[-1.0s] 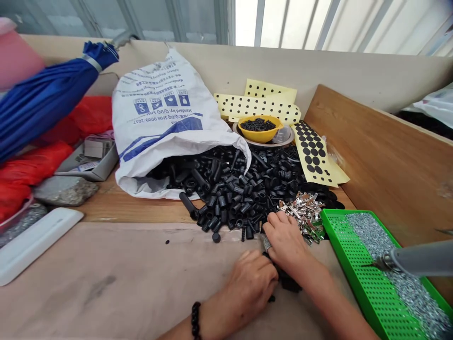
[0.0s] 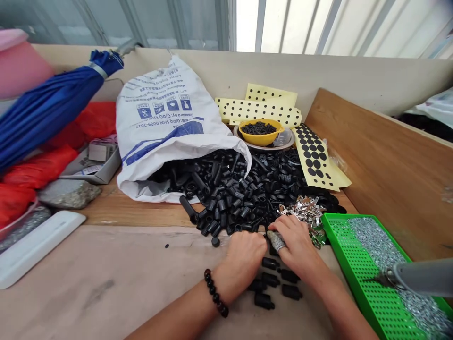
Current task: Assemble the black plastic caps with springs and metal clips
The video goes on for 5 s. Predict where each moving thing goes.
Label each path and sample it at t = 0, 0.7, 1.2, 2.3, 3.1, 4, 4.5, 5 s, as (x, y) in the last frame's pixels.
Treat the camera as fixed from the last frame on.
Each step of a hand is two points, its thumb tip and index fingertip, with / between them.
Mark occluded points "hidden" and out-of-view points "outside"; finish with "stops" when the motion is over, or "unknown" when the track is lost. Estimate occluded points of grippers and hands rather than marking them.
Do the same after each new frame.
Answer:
black plastic cap: hidden hidden (217, 235) (254, 260) (258, 263) (260, 265) (260, 267) (264, 265)
thin black plastic pin: hidden (253, 245) (256, 245) (264, 259) hidden (269, 265) hidden hidden
left hand: (254, 244)/(255, 247) (250, 249)/(245, 256) (219, 248)/(222, 245) (259, 262)/(267, 264) (261, 256)/(259, 259) (260, 265)/(268, 266) (262, 268)/(268, 266) (267, 269)/(276, 262)
right hand: (283, 242)/(269, 234) (271, 249)/(258, 251) (276, 251)/(268, 256) (268, 262)/(271, 286) (267, 276)/(258, 282) (271, 271)/(276, 292) (274, 281)/(269, 291) (276, 270)/(274, 282)

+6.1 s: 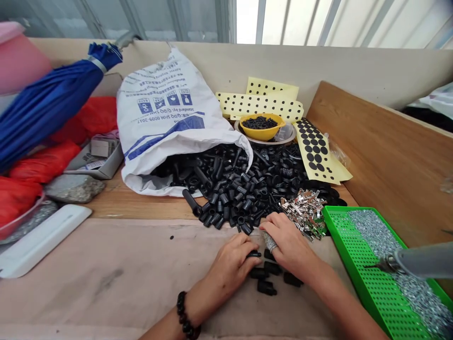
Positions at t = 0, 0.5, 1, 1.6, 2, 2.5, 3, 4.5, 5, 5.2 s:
black plastic cap: hidden hidden (248, 233) (256, 226) (264, 238) (267, 236) (269, 244) (267, 251) stops
thin black plastic pin: hidden hidden hidden (260, 215) (271, 230) (281, 236) hidden hidden hidden hidden
left hand: (256, 255)/(260, 254) (243, 232)/(247, 233) (250, 240)/(249, 240) (264, 232)/(264, 226) (268, 245)/(273, 236) (271, 239)/(271, 232) (272, 249)/(277, 241) (269, 254)/(276, 252) (271, 252)/(279, 255) (272, 252)/(280, 252)
right hand: (278, 240)/(261, 233) (262, 228)/(249, 219) (258, 232)/(253, 229) (275, 229)/(258, 213) (293, 254)/(267, 229) (287, 246)/(282, 237) (288, 253)/(275, 246) (281, 264)/(274, 268) (282, 264)/(274, 270) (282, 260)/(275, 267)

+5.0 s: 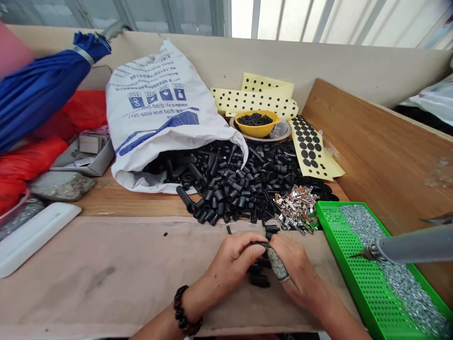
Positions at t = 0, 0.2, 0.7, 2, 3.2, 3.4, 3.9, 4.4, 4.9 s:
black plastic cap: (260, 245) (261, 243) (258, 234) (254, 238) stops
black plastic cap: hidden hidden hidden hidden (234, 207) (244, 221) (253, 232) (260, 241) (259, 241)
left hand: (264, 247)/(272, 249) (264, 246)/(273, 246) (258, 237)/(266, 234) (255, 209)/(256, 209) (240, 218)/(241, 219) (240, 224)/(249, 216) (254, 237)/(261, 229) (256, 244)/(269, 234) (260, 243)/(270, 241)
right hand: (274, 258)/(267, 263) (275, 254)/(268, 261) (285, 224)/(273, 217) (268, 225)/(260, 228) (274, 230)/(265, 232) (277, 238)/(262, 234) (272, 236)/(262, 237) (271, 242)/(268, 256) (275, 250)/(267, 256)

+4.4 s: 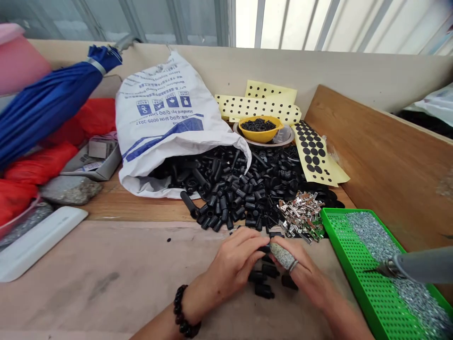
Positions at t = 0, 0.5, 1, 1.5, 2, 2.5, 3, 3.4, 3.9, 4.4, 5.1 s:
black plastic cap: (264, 248) (263, 249) (281, 258) (281, 255) hidden hidden hidden hidden hidden hidden hidden
black plastic cap: hidden hidden hidden (249, 232) (249, 232) (250, 226) (258, 220) (259, 223) (267, 234) (270, 242) (271, 260)
thin black plastic pin: hidden hidden hidden hidden hidden hidden (268, 223) (272, 229) (277, 232) hidden hidden
left hand: (261, 252)/(274, 242) (265, 251)/(275, 249) (284, 263)/(292, 256) (240, 236)/(248, 233) (239, 237)/(246, 234) (245, 231)/(248, 235) (258, 224)/(263, 214) (263, 221)/(263, 216) (271, 235)/(271, 232) (270, 245)/(276, 241) (278, 262)/(273, 259)
right hand: (276, 250)/(273, 265) (281, 259)/(272, 265) (300, 268)/(291, 272) (308, 275)/(289, 267) (284, 238)/(270, 231) (265, 224)/(257, 225) (273, 226)/(270, 222) (281, 232)/(277, 227) (283, 241)/(273, 239) (280, 251)/(284, 265) (296, 279)/(278, 264)

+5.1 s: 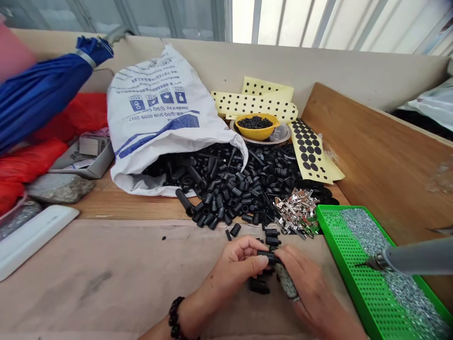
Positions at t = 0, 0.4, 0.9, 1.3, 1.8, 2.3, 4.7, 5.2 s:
black plastic cap: (266, 257) (267, 272) (266, 258) (270, 244) (272, 245) hidden hidden hidden
left hand: (273, 259)/(268, 256) (270, 276)/(274, 271) (270, 264)/(272, 260) (274, 246)/(275, 246) (274, 252)/(274, 245) (266, 243)/(274, 240) (252, 236)/(251, 216) (242, 236)/(246, 229)
right hand: (290, 275)/(273, 261) (286, 288)/(272, 287) (282, 269)/(276, 278) (289, 253)/(282, 259) (292, 251)/(277, 246) (290, 230)/(280, 226) (262, 243)/(254, 241) (278, 244)/(264, 243)

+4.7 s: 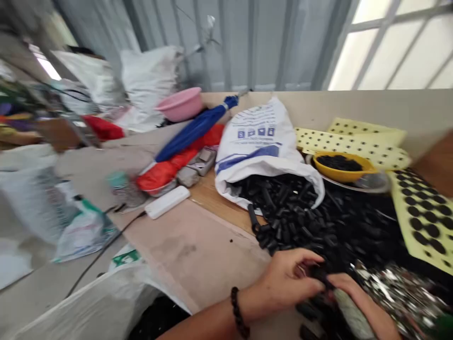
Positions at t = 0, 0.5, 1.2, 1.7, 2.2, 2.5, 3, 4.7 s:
black plastic cap: (316, 273) (317, 279) (326, 296) (333, 299) (317, 316) (311, 303) hidden hidden
black plastic cap: hidden hidden hidden hidden hidden hidden (303, 253) (340, 296)
thin black plastic pin: hidden (336, 290) (339, 303) hidden hidden hidden hidden hidden
left hand: (330, 290)/(329, 265) (318, 282)/(323, 277) (329, 299)/(337, 298) (333, 302)/(342, 304) (321, 324)/(329, 326) (312, 301)/(316, 308) (296, 266)/(299, 270) (339, 299)/(352, 301)
right hand: (337, 307)/(325, 297) (369, 324)/(345, 308) (348, 321)/(333, 320) (351, 321)/(341, 330) (372, 331)/(340, 293) (355, 297)/(339, 286) (343, 277)/(331, 259) (354, 312)/(350, 331)

